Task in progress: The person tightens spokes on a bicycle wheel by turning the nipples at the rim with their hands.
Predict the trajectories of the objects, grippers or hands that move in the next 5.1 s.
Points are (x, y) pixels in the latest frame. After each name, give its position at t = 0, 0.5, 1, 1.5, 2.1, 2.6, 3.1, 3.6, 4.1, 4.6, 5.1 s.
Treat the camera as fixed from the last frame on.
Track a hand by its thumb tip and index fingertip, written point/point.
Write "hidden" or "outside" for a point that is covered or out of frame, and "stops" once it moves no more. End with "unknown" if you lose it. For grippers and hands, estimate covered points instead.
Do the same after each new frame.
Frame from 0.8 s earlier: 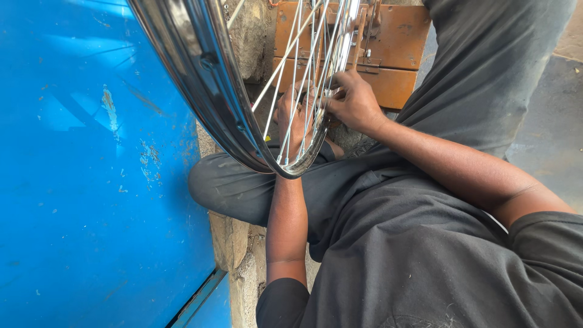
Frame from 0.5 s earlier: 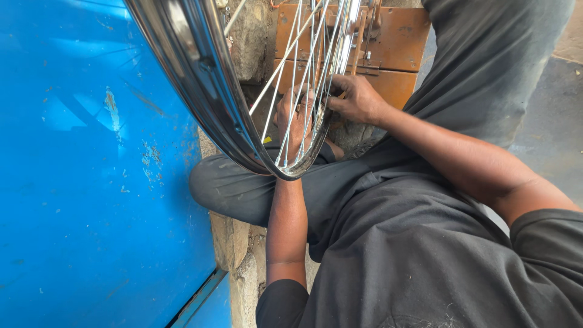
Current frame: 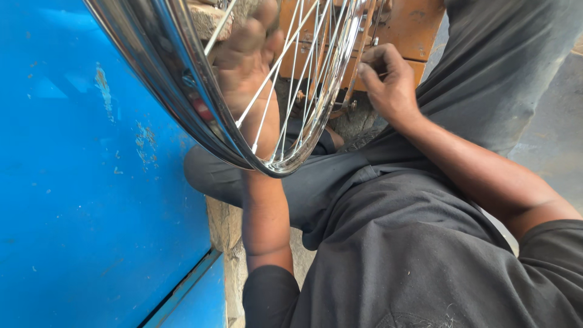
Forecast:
chrome spoked bicycle wheel: (251, 68) (242, 73) (230, 85) (225, 89) (226, 81) (232, 75) (240, 69) (248, 73) (247, 76) (256, 68) (268, 42)
small metal spoke wrench: (362, 71) (369, 74) (365, 77) (365, 77) (355, 105) (349, 94) (343, 82) (334, 96) (333, 99) (339, 90) hidden
left hand: (256, 96)/(263, 38) (271, 97)/(295, 77) (277, 92)/(288, 92) (294, 113)/(282, 102) (315, 127)/(299, 104) (340, 136)/(317, 120) (319, 164)/(306, 144) (326, 92)/(319, 82) (323, 92)/(310, 90) (320, 86)/(316, 86) (245, 92)/(269, 31)
right hand: (361, 65)/(366, 62) (371, 67)/(374, 66) (368, 68)/(370, 67) (368, 68)/(370, 67) (364, 98)/(362, 95) (372, 84)/(370, 83) (343, 85)/(345, 72) (336, 99)/(335, 92) (336, 91)/(340, 86) (341, 80)/(344, 75) (357, 100)/(348, 80)

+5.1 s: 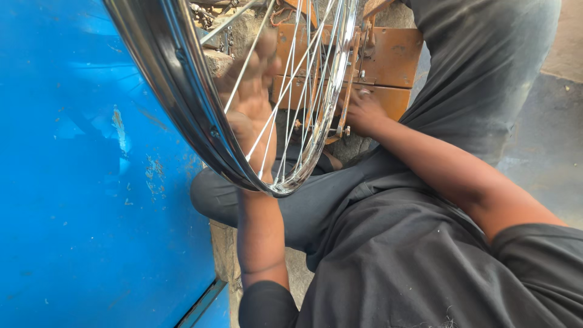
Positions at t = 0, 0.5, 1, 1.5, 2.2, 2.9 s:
chrome spoked bicycle wheel: (255, 80) (234, 95) (242, 98) (243, 98) (223, 111) (228, 109)
left hand: (236, 125)/(257, 70) (238, 116)/(248, 73) (275, 95)/(278, 82) (272, 109)/(273, 103) (280, 117)/(290, 119) (286, 125)/(286, 119)
right hand: (350, 119)/(341, 101) (324, 91)/(321, 71) (328, 103)/(325, 86) (345, 107)/(351, 105) (343, 120)/(344, 129) (333, 126)/(338, 123)

